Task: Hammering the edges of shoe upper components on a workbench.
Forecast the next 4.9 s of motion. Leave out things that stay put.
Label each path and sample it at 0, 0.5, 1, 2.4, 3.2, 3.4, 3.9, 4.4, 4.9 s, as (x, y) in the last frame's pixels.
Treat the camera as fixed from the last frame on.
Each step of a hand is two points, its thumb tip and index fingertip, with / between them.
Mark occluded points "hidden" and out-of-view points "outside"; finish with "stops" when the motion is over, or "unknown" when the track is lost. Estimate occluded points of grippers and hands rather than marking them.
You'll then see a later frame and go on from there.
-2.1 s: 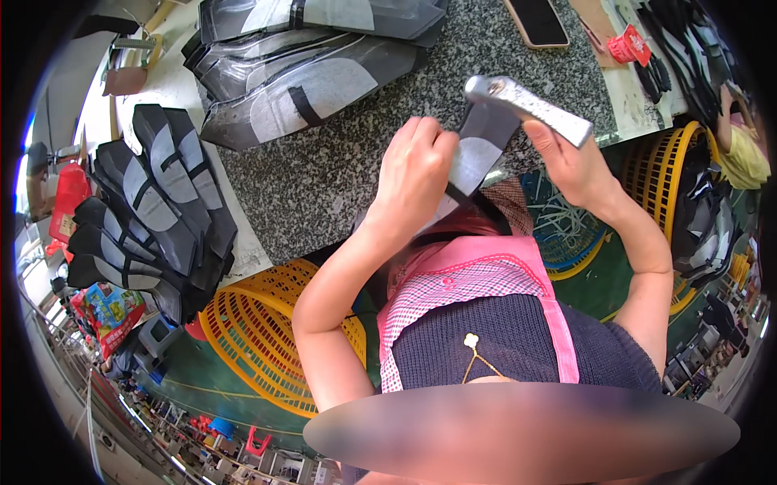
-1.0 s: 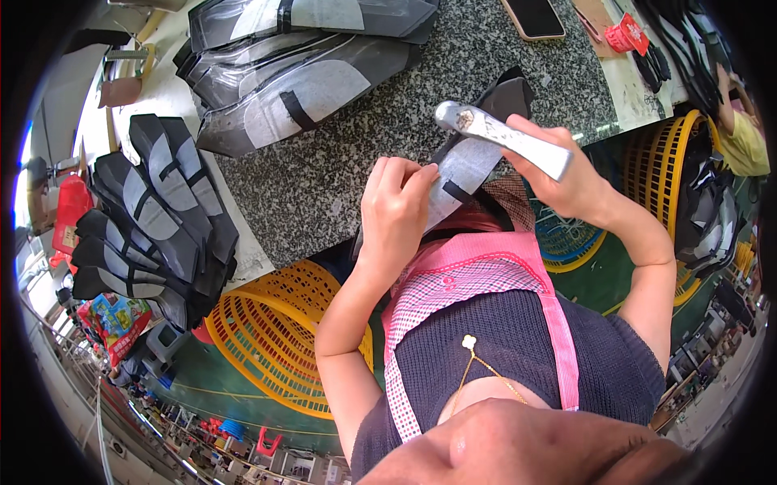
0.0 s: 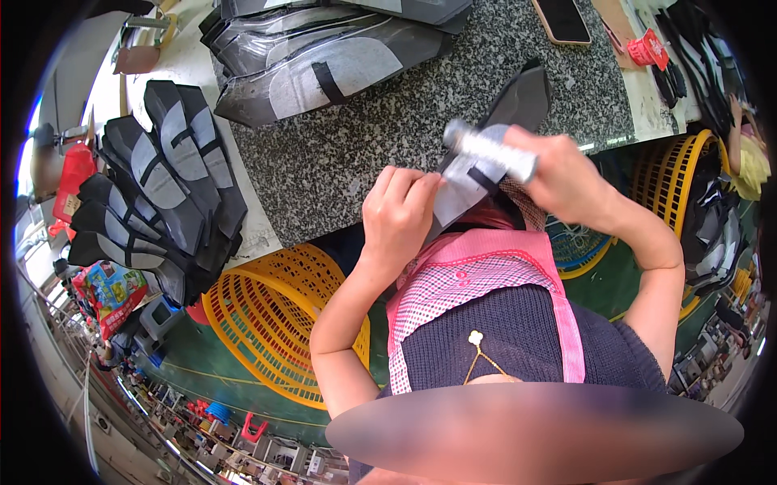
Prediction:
metal hammer with wooden handle: (490, 150) (520, 130) (492, 171) (468, 196) (465, 181) (464, 199) (473, 135) (557, 12) outside
black and grey shoe upper piece: (474, 172) (504, 128) (505, 132) (488, 140) (484, 145) (489, 146) (477, 139) (146, 195) (149, 175)
left hand: (439, 183)/(437, 178) (456, 169)/(455, 154) (438, 184)/(444, 167) (420, 205)/(419, 192) (426, 213)/(422, 200) (441, 221)/(439, 203) (467, 196)/(473, 170) (185, 204)/(175, 205) outside
right hand: (514, 163)/(515, 152) (526, 150)/(528, 138) (512, 179)/(519, 167) (490, 202)/(494, 187) (479, 197)/(488, 181) (477, 198)/(484, 183) (487, 151)/(489, 143) (571, 35)/(553, 58) outside/(466, 0)

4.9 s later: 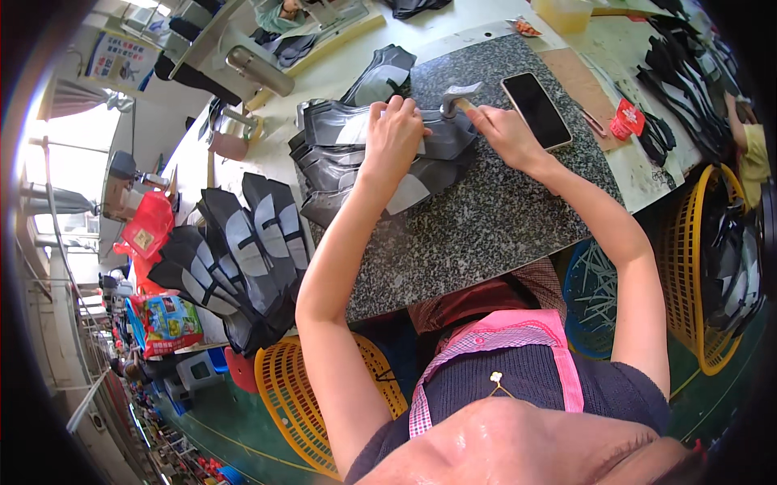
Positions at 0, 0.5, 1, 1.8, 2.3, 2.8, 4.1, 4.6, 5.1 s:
metal hammer with wooden handle: (463, 102) (462, 100) (456, 113) (465, 103) (534, 234) (533, 233) (517, 237) (516, 230) (514, 244)
black and grey shoe upper piece: (386, 129) (387, 133) (386, 136) (324, 271) (465, 280) (461, 287) (466, 293) (472, 294) (475, 295)
left hand: (428, 127)/(419, 117) (421, 136)/(412, 123) (434, 140)/(418, 127) (316, 244)/(311, 227) (486, 242)/(482, 229) (486, 229)/(487, 224) (481, 255)/(483, 244) (475, 265)/(476, 258) (471, 275)/(472, 268)
right hand: (469, 111)/(480, 129) (467, 109)/(479, 130) (463, 120)/(477, 134) (472, 114)/(487, 129) (538, 248)/(540, 244) (537, 245)/(536, 241) (526, 240)/(533, 234) (525, 246)/(529, 237) (519, 259)/(524, 249)

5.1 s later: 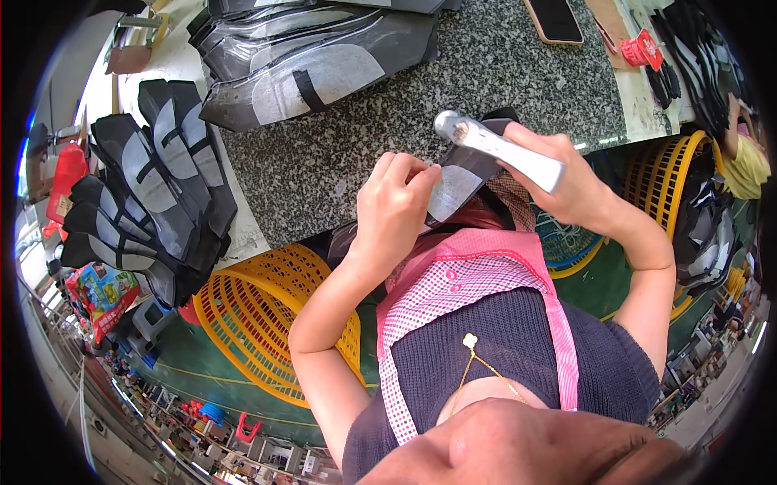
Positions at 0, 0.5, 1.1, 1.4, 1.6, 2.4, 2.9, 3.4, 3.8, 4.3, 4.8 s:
metal hammer with wooden handle: (498, 148) (518, 112) (528, 114) (514, 114) (491, 153) (475, 179) (523, 116) (485, 159) (476, 177) (477, 153) (465, 175)
black and grey shoe upper piece: (435, 202) (471, 163) (476, 161) (471, 164) (473, 167) (458, 179) (477, 148) (492, 131) (491, 136) (477, 142) (475, 147)
left hand: (433, 181)/(436, 172) (460, 136)/(454, 126) (445, 163)/(455, 142) (447, 154)/(450, 149) (441, 159)/(430, 154) (425, 191)/(423, 179) (439, 170)/(445, 159) (438, 168)/(438, 159) (421, 186)/(426, 166) (412, 195)/(417, 179) (410, 206)/(409, 192)
right hand: (505, 169)/(510, 156) (524, 129)/(525, 125) (530, 141)/(539, 129) (520, 143)/(529, 135) (504, 164)/(509, 152) (495, 184)/(503, 171) (521, 147)/(522, 132) (506, 166)/(515, 157) (495, 183)/(502, 168) (490, 176)/(499, 165) (478, 192)/(486, 182)

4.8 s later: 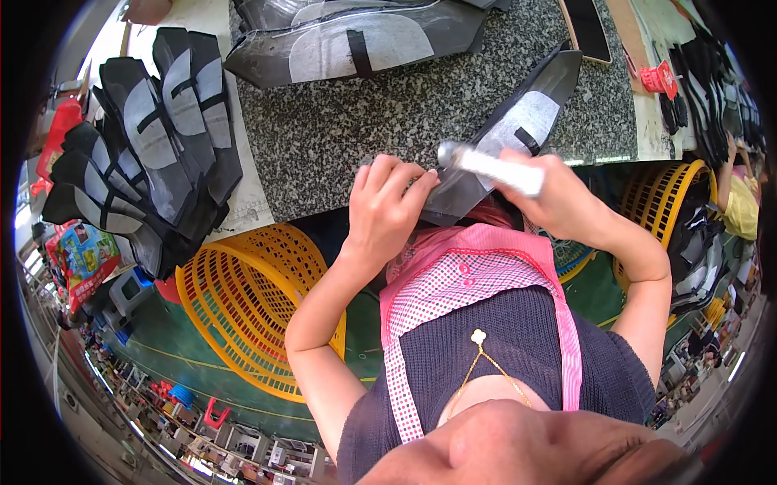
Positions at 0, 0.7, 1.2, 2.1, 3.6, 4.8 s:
metal hammer with wooden handle: (490, 167) (489, 181) (472, 166) (584, 29) (554, 129) (543, 143)
black and grey shoe upper piece: (517, 137) (513, 136) (515, 130) (140, 127) (162, 108) (162, 108)
black and grey shoe upper piece: hidden hidden hidden hidden (438, 176) (448, 193)
left hand: (429, 193)/(431, 177) (433, 192)/(428, 182) (473, 210)/(473, 185) (202, 135)/(192, 138) (488, 132)/(490, 114) (475, 149)/(485, 140)
right hand: (502, 186)/(510, 176) (502, 191)/(502, 177) (487, 178)/(496, 164) (586, 45)/(563, 51) (558, 144)/(542, 132) (551, 156)/(555, 154)

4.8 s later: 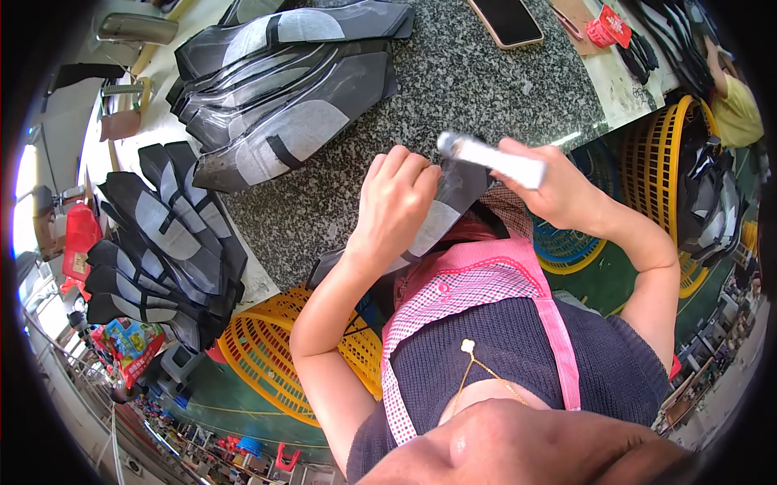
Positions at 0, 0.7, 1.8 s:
metal hammer with wooden handle: (490, 158) (482, 158) (473, 166)
left hand: (431, 183)/(436, 172) (431, 191)/(432, 182) (415, 231)/(419, 209)
right hand: (500, 170)/(507, 164) (491, 169)/(498, 160) (481, 188)/(491, 173)

